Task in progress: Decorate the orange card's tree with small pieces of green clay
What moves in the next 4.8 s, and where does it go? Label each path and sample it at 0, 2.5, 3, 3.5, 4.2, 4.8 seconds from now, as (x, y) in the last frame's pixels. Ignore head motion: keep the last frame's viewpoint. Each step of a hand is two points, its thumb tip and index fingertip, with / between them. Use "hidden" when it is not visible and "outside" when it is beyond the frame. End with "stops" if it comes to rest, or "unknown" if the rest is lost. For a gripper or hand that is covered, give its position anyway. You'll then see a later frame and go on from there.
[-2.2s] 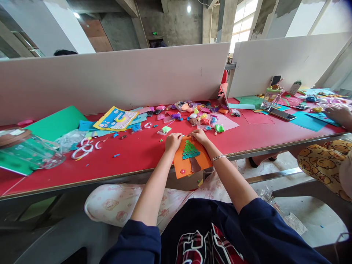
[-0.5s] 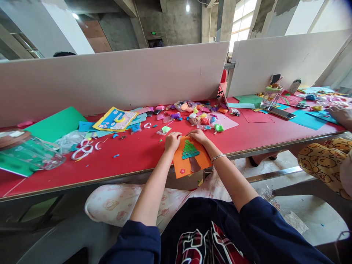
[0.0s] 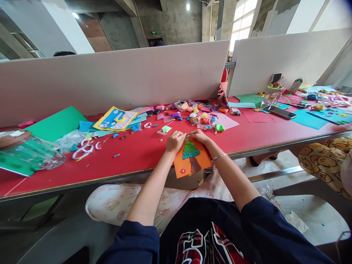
right hand: (189, 137)/(186, 138) (190, 133)/(194, 135) (190, 133)/(195, 135) (188, 132)/(190, 136) (193, 137)/(195, 138) unknown

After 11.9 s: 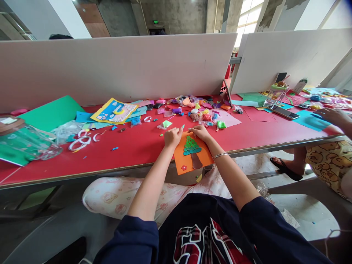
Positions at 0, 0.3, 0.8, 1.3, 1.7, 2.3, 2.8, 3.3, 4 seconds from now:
left hand: (182, 127)/(180, 134) (180, 128)/(182, 126) (186, 132)/(188, 130) (189, 133)/(189, 133) (189, 133)/(187, 134) (188, 132)/(187, 133) (187, 133)/(186, 132) (187, 131)/(186, 132) (184, 131)/(184, 135)
right hand: (189, 129)/(190, 134) (188, 129)/(191, 134) (187, 131)/(193, 135) (189, 130)/(195, 134) (187, 131)/(196, 134) (187, 130)/(194, 134) (187, 131)/(194, 134) (187, 129)/(198, 133) (186, 129)/(197, 133)

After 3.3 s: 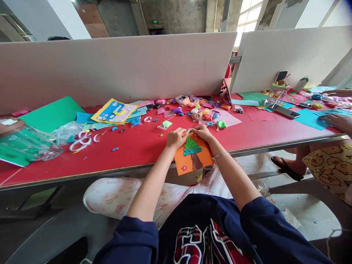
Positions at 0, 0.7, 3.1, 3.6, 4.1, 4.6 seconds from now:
right hand: (187, 129)/(198, 132) (186, 129)/(198, 132) (186, 130)/(197, 134) (187, 128)/(196, 133) (187, 130)/(196, 135) (187, 133)/(192, 136)

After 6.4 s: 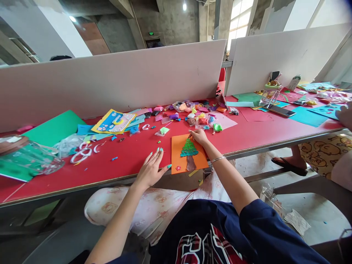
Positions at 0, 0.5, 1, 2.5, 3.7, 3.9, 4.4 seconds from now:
left hand: (168, 165)/(164, 150) (171, 162)/(167, 150) (172, 158)/(168, 150) (171, 155)/(166, 147) (166, 163)/(162, 152) (163, 166)/(160, 154) (170, 158)/(166, 149)

